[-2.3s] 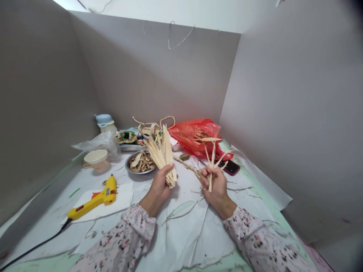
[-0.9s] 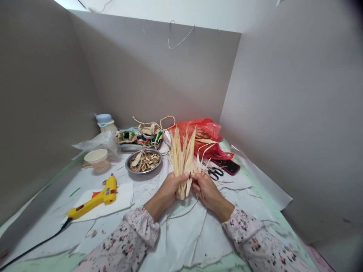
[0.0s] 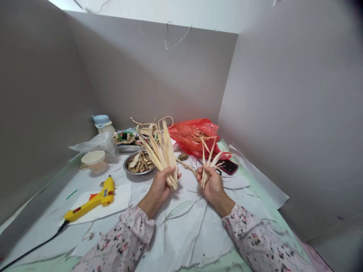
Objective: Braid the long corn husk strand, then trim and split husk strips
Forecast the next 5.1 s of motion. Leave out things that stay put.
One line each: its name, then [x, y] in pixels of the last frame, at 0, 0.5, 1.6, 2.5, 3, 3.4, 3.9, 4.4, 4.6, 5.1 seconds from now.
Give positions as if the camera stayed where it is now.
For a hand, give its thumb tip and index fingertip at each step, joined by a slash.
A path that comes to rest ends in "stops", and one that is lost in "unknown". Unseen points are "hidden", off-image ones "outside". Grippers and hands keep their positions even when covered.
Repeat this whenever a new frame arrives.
bundle of wide and narrow corn husk strips: [164, 157] [176, 163] [181, 167] [180, 168] [165, 161] [158, 160] [162, 157] [178, 164] [178, 164] [180, 166]
bunch of thin corn husk strips: [207, 165] [197, 166] [198, 169] [197, 171] [211, 166] [222, 165] [216, 161] [197, 167] stops
left hand: [175, 168]/[175, 166] [188, 175]/[187, 169] [190, 178]/[191, 171] [190, 177]/[192, 172] [176, 167]/[176, 165] [168, 162]/[166, 159] [175, 165]/[174, 163] [188, 174]/[189, 168] [188, 173]/[189, 168] [189, 175]/[191, 171]
right hand: [205, 166]/[205, 170] [191, 173]/[192, 178] [188, 176]/[193, 180] [189, 177]/[191, 182] [208, 168]/[209, 173] [216, 166]/[216, 171] [211, 165]/[210, 166] [188, 175]/[190, 179] [188, 174]/[190, 179] [188, 175]/[192, 182]

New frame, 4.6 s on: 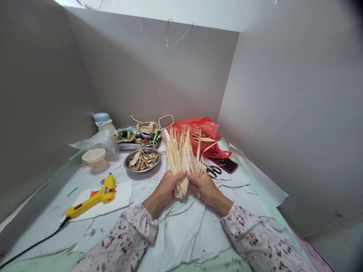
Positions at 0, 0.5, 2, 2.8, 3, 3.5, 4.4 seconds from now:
bundle of wide and narrow corn husk strips: [178, 162] [180, 165] [148, 157] [176, 162] [179, 166] [164, 158] [146, 156]
bunch of thin corn husk strips: [197, 165] [196, 166] hidden [195, 164] [195, 164] [216, 161] [230, 164]
left hand: [188, 172]/[189, 167] [189, 173]/[191, 170] [159, 160]/[160, 159] [188, 173]/[190, 172] [190, 174]/[193, 175] [176, 164]/[175, 165] [157, 156]/[159, 155]

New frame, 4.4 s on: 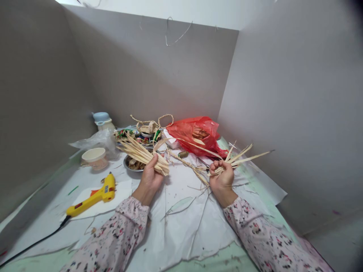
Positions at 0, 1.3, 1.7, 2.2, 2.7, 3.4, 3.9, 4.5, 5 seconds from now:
bundle of wide and narrow corn husk strips: [145, 155] [178, 162] [180, 163] [166, 159] [143, 160] [157, 155] [176, 161] [179, 163] [159, 154]
bunch of thin corn husk strips: [229, 162] hidden [195, 164] [208, 160] [231, 162] [218, 157] [195, 163] [195, 164] [219, 157]
left hand: [157, 155]/[158, 154] [189, 172]/[190, 168] [190, 173]/[193, 172] [178, 165]/[178, 163] [154, 159]/[154, 158] [167, 161]/[167, 159] [190, 171]/[189, 168] [190, 175]/[191, 174] [172, 160]/[171, 159]

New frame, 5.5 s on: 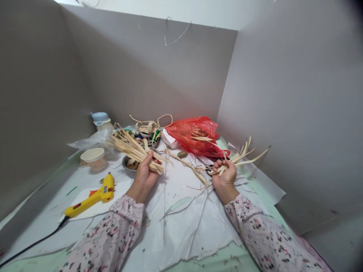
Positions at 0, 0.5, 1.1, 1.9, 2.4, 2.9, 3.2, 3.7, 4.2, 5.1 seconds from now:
bundle of wide and narrow corn husk strips: [166, 157] [174, 161] [177, 163] [141, 152] [148, 154] [164, 154] [157, 154] [166, 157] [167, 155] [165, 158]
bunch of thin corn husk strips: [234, 160] [198, 161] [194, 162] [233, 160] [228, 157] [185, 168] [282, 114] [208, 147] [202, 155] [198, 159]
right hand: [225, 161]/[225, 165] [191, 167]/[192, 176] [187, 173]/[187, 180] [224, 161]/[224, 164] [217, 159]/[218, 160] [183, 186]/[186, 192] [262, 162]/[252, 163] [199, 154]/[197, 159] [193, 161]/[191, 170] [188, 165]/[188, 174]

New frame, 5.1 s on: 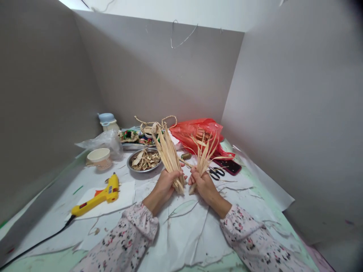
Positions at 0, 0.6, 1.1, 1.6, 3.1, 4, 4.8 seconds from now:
bundle of wide and narrow corn husk strips: [170, 159] [177, 161] [180, 164] [179, 163] [147, 155] [181, 162] [151, 160]
bunch of thin corn husk strips: [203, 161] [202, 161] [199, 162] [198, 162] [234, 162] [201, 162] [234, 162]
left hand: [184, 173]/[183, 165] [189, 173]/[188, 166] [192, 174]/[190, 171] [190, 172]/[190, 168] [159, 155]/[159, 155] [192, 173]/[194, 171] [163, 159]/[163, 160]
right hand: [193, 167]/[192, 176] [191, 169]/[195, 179] [191, 169]/[194, 178] [188, 172]/[191, 178] [225, 164]/[227, 168] [191, 173]/[193, 177] [224, 163]/[225, 168]

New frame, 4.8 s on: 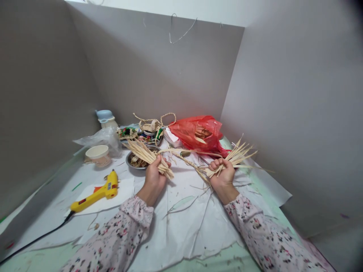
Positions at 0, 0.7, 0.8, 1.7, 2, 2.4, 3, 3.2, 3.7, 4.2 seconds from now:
bundle of wide and narrow corn husk strips: [149, 157] [176, 160] [178, 160] [180, 163] [165, 156] [147, 152] [178, 157] [178, 157] [179, 159] [156, 154]
bunch of thin corn husk strips: [231, 159] [202, 156] [201, 158] [199, 160] [211, 156] [237, 160] [200, 158] [197, 158] [197, 159] [224, 157]
left hand: [161, 156]/[161, 157] [190, 170]/[191, 167] [191, 171]/[193, 168] [191, 171]/[194, 169] [175, 161]/[176, 161] [161, 154]/[162, 153] [189, 169]/[189, 166] [189, 169]/[189, 166] [190, 170]/[192, 170] [169, 156]/[168, 159]
right hand: [222, 160]/[223, 165] [193, 166]/[192, 167] [192, 167]/[191, 170] [190, 170]/[194, 174] [205, 162]/[208, 167] [226, 159]/[227, 164] [191, 166]/[194, 174] [187, 170]/[190, 174] [188, 171]/[191, 176] [215, 160]/[217, 165]

